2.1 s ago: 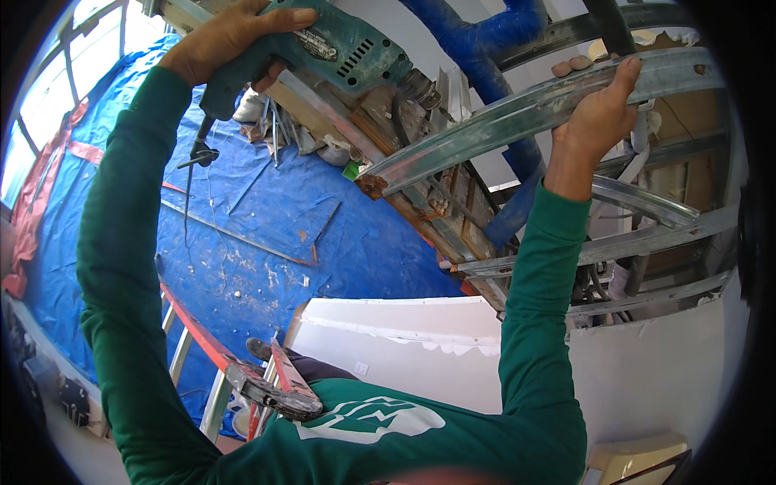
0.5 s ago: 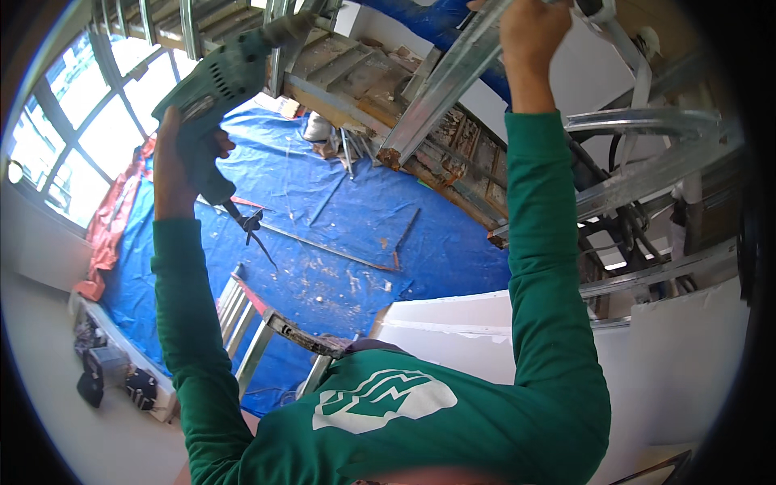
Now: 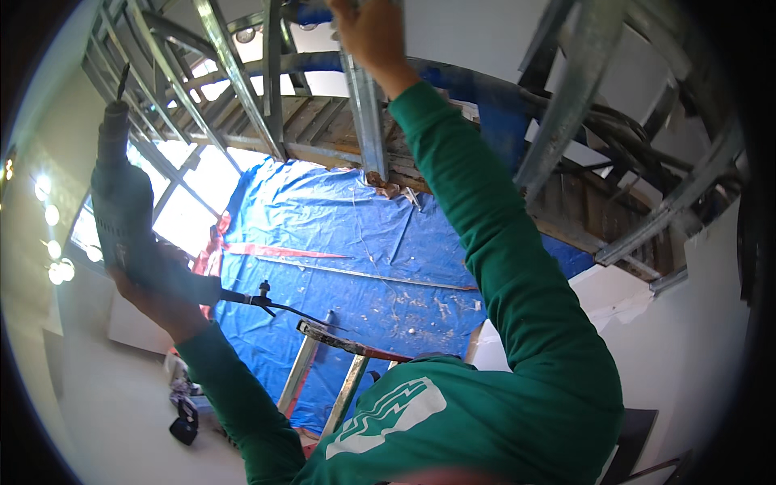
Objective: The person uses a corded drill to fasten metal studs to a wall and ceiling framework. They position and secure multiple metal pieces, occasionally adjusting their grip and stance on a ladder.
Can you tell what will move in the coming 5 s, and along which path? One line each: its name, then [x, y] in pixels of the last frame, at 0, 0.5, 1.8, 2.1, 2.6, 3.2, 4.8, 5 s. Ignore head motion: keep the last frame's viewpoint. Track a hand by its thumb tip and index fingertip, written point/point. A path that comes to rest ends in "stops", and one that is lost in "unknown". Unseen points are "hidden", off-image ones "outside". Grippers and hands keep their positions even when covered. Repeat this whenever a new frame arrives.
left hand: [110, 259]/[138, 231] [156, 329]/[182, 302] [234, 322]/[258, 305] [243, 320]/[272, 300] [245, 322]/[271, 304] stops
right hand: outside [377, 89]/[371, 99] [379, 88]/[372, 93] [406, 81]/[387, 83] [360, 119]/[367, 107] [357, 122]/[364, 115] [359, 132]/[356, 127] [363, 134]/[363, 128]

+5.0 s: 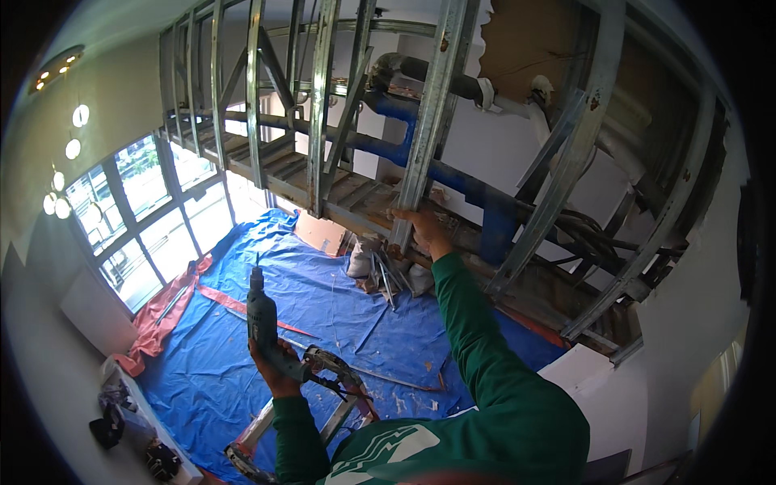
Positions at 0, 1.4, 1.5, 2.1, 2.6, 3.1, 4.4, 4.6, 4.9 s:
left hand: [247, 338]/[269, 335] [249, 339]/[276, 331] [249, 339]/[276, 331] [247, 344]/[275, 338] [248, 360]/[271, 348] [244, 364]/[267, 351] [242, 348]/[264, 332] stops
right hand: [395, 213]/[394, 209] [400, 209]/[399, 208] [400, 209]/[399, 207] [400, 209]/[403, 205] [408, 211]/[409, 212] [408, 211]/[410, 213] [398, 213]/[399, 196] [396, 213]/[395, 199] [393, 214]/[392, 205]

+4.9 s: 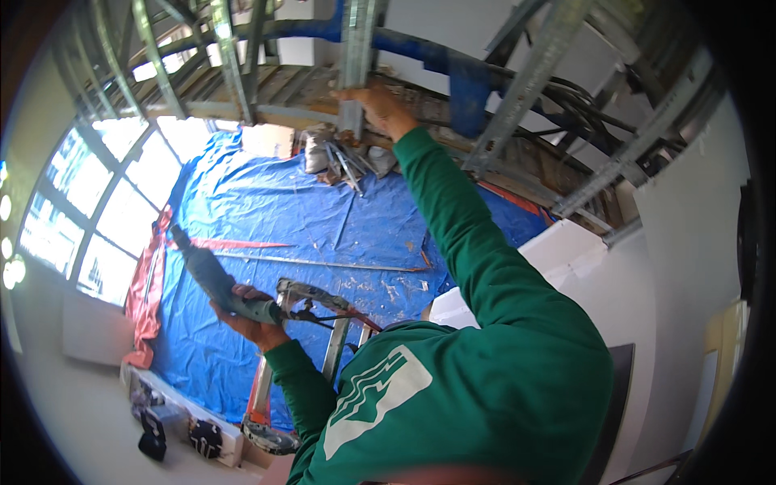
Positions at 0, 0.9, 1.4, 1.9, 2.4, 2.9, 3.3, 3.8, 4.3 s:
left hand: [210, 303]/[225, 277] [208, 301]/[222, 278] [209, 303]/[223, 277] [205, 305]/[217, 281] [202, 302]/[212, 279] [209, 303]/[222, 279] [214, 301]/[231, 285] [216, 297]/[236, 280] [218, 298]/[240, 281]
right hand: [337, 97]/[334, 87] [353, 93]/[354, 84] [448, 49]/[440, 47] [443, 49]/[434, 51] [393, 108]/[402, 108] [382, 106]/[400, 105] [381, 112]/[399, 103] [385, 106]/[405, 99] [393, 108]/[394, 102]

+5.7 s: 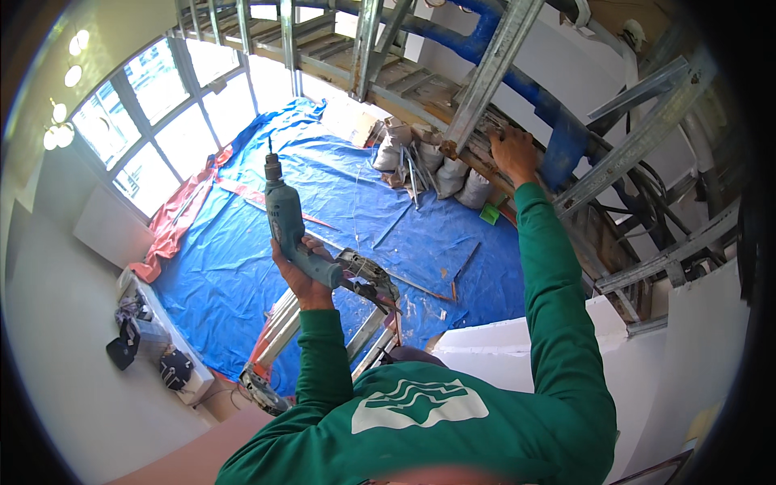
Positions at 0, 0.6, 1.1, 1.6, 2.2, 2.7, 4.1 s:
left hand: [270, 243]/[299, 228] [269, 243]/[298, 226] [267, 242]/[293, 225] [264, 237]/[283, 230] [260, 238]/[286, 224] [263, 238]/[282, 222] [269, 236]/[289, 220]

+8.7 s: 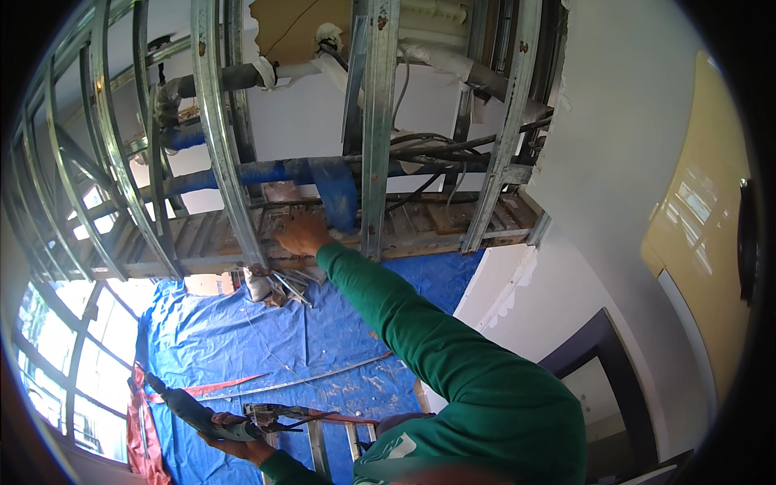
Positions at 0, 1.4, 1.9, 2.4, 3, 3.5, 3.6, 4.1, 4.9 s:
left hand: [199, 432]/[208, 415] [198, 433]/[200, 409] [197, 433]/[204, 416] [197, 434]/[200, 412] [196, 435]/[200, 412] [191, 436]/[196, 412] [186, 444]/[188, 418] [176, 455]/[177, 426] [423, 360]/[384, 331]
right hand: [275, 235]/[289, 221] [277, 233]/[289, 225] [276, 234]/[285, 225] [276, 234]/[285, 226] [273, 231]/[286, 222] [275, 232]/[279, 221] [278, 227]/[276, 215] [282, 283]/[280, 257] [387, 394]/[393, 340]

